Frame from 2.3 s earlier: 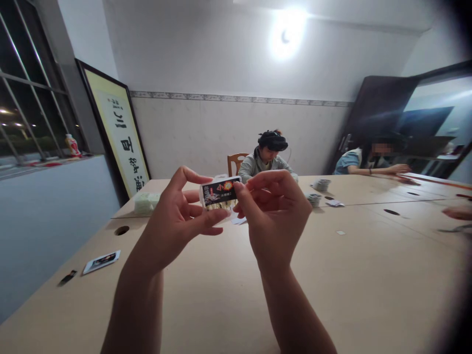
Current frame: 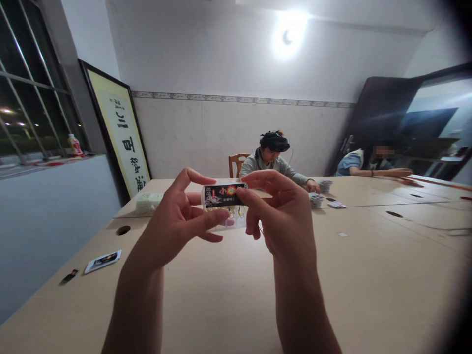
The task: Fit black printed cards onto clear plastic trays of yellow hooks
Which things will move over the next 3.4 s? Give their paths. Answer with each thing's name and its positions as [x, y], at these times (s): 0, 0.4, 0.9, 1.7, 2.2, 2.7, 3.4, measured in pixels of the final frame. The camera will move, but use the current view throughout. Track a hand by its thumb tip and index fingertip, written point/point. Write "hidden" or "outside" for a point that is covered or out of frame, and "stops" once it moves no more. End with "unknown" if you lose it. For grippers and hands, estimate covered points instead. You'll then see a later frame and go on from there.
clear plastic tray of yellow hooks with black printed card: [224, 205] [225, 206] [225, 206] [223, 205] [210, 196] [198, 224] [236, 187]
left hand: [233, 216]/[210, 189] [233, 217]/[210, 190] [228, 208]/[210, 191] [218, 213]/[208, 188] [203, 187]/[205, 174] [200, 207]/[206, 189] [191, 191]/[192, 184]
right hand: [235, 188]/[243, 184] [239, 185]/[243, 186] [241, 182]/[244, 186] [238, 200]/[243, 178] [227, 193]/[231, 184] [212, 245]/[199, 202] [236, 195]/[239, 189]

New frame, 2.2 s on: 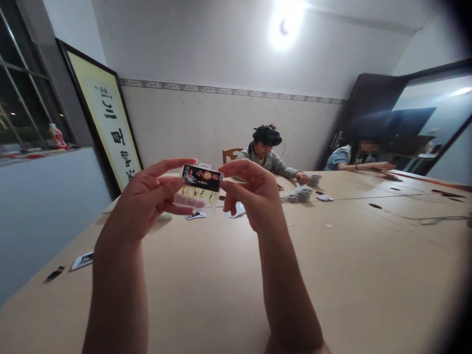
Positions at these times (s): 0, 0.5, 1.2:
clear plastic tray of yellow hooks with black printed card: [199, 187] [188, 216] [229, 180]
left hand: [192, 177]/[194, 164] [190, 198]/[197, 181] [181, 182]/[182, 176]
right hand: [217, 183]/[221, 174] [202, 237]/[189, 194] [229, 188]/[232, 182]

